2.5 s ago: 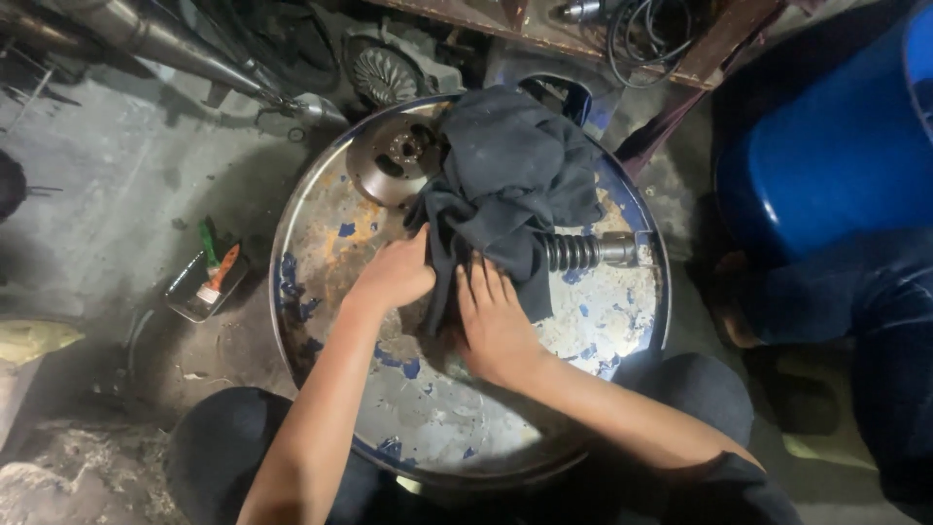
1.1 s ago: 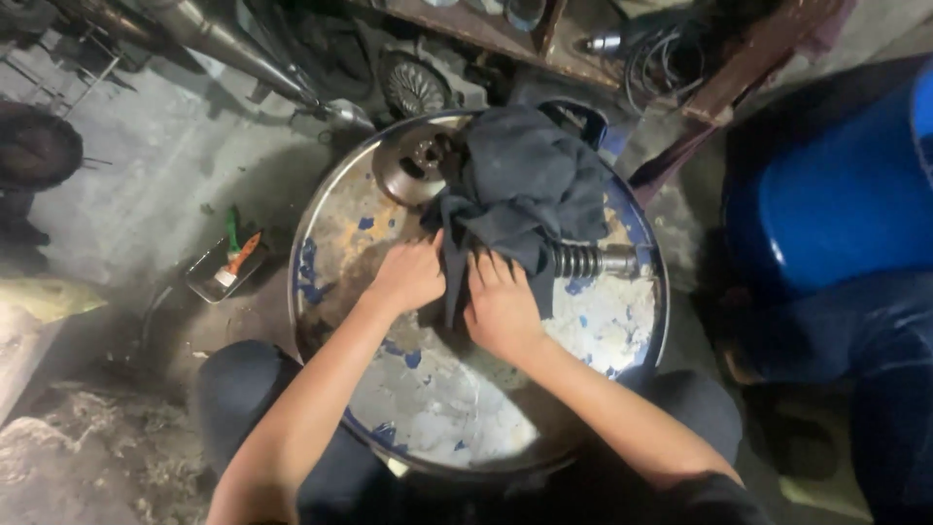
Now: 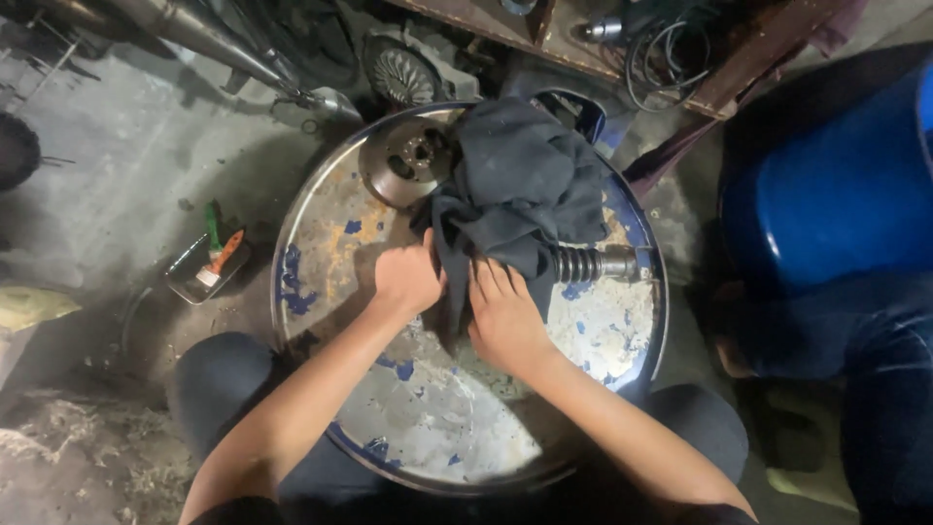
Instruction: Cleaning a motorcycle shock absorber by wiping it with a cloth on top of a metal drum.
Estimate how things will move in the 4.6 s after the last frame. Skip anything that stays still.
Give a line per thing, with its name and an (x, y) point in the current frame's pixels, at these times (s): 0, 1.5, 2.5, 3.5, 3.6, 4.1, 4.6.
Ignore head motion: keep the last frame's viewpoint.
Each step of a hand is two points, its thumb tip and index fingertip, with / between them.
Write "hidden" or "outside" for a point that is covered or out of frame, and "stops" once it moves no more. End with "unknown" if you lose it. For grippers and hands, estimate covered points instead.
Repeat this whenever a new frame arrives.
left hand: (441, 265)/(428, 235) (442, 272)/(431, 252) (433, 262)/(429, 257) (433, 260)/(426, 272) (435, 258)/(426, 271) (439, 253)/(430, 270) (432, 249)/(428, 266)
right hand: (472, 327)/(471, 269) (470, 338)/(470, 273) (469, 349)/(470, 284) (468, 336)/(474, 288) (466, 337)/(474, 286) (472, 331)/(473, 277) (467, 339)/(473, 283)

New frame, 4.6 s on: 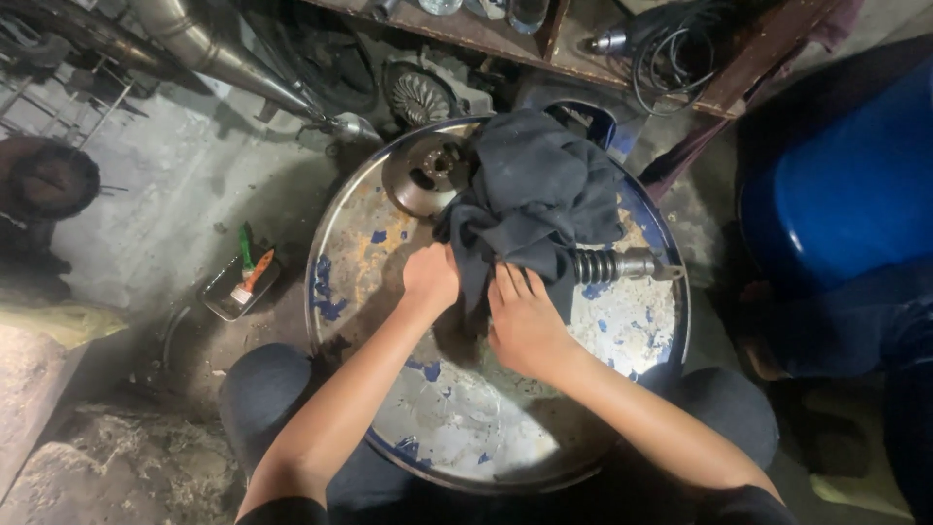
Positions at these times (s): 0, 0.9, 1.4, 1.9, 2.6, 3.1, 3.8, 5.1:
right hand: (491, 336)/(495, 282) (496, 336)/(493, 287) (487, 317)/(494, 274) (481, 330)/(489, 282) (481, 318)/(486, 271) (480, 315)/(488, 281) (492, 318)/(495, 283) (499, 315)/(495, 272)

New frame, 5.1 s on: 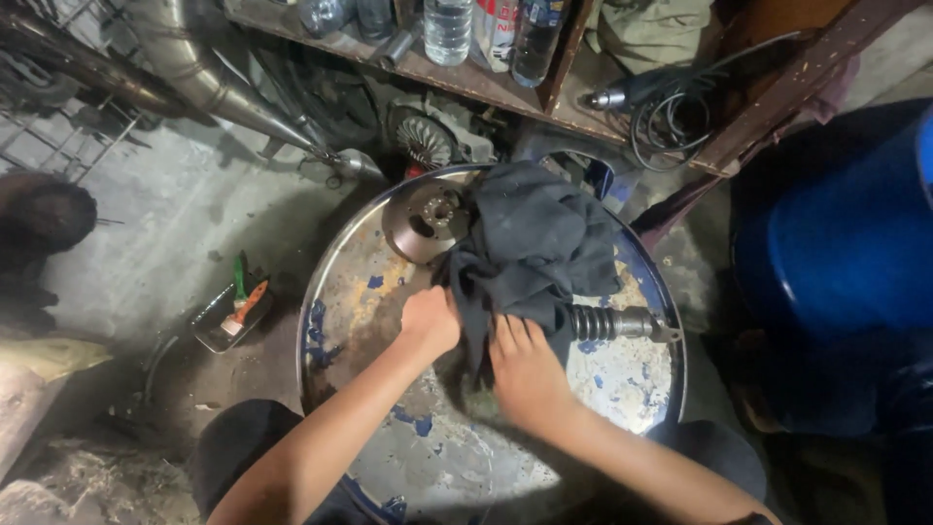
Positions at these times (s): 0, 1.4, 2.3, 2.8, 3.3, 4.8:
left hand: (447, 313)/(449, 324) (449, 307)/(445, 314) (451, 304)/(447, 314) (449, 306)/(446, 312) (449, 300)/(447, 314) (455, 295)/(447, 313)

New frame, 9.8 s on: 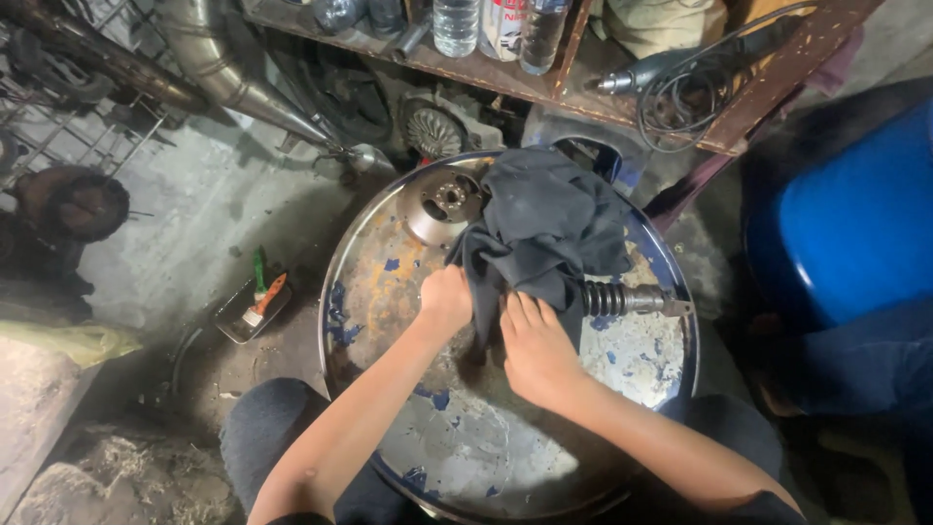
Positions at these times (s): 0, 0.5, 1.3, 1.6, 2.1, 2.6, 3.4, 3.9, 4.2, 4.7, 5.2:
left hand: (464, 282)/(460, 296) (469, 282)/(464, 300) (468, 275)/(461, 294) (467, 278)/(462, 296) (469, 286)/(465, 303) (466, 283)/(466, 298) (463, 280)/(462, 296) (468, 284)/(464, 295) (467, 283)/(462, 299) (469, 289)/(465, 297) (468, 315)/(466, 291)
right hand: (508, 358)/(506, 311) (511, 342)/(509, 308) (506, 358)/(506, 316) (504, 355)/(504, 317) (506, 334)/(510, 307) (495, 359)/(496, 309) (501, 344)/(498, 303) (504, 355)/(502, 310) (505, 349)/(502, 313) (518, 321)/(510, 298) (524, 320)/(513, 307)

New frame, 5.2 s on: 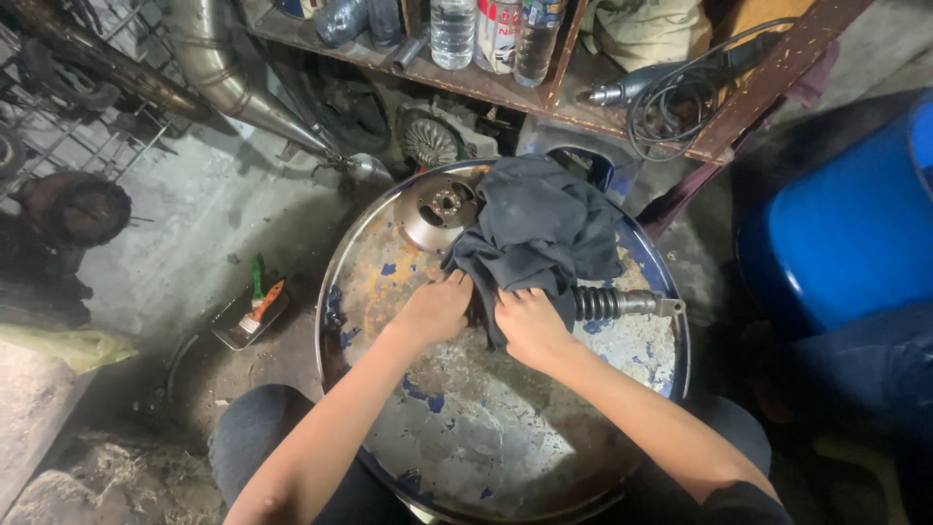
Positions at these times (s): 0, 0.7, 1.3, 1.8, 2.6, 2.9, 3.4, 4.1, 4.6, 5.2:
right hand: (517, 324)/(507, 311) (503, 356)/(494, 307) (497, 355)/(498, 315) (498, 361)/(499, 325) (501, 342)/(501, 323) (498, 333)/(499, 322) (495, 343)/(497, 328) (490, 357)/(496, 323) (504, 346)/(506, 320) (498, 350)/(502, 315)

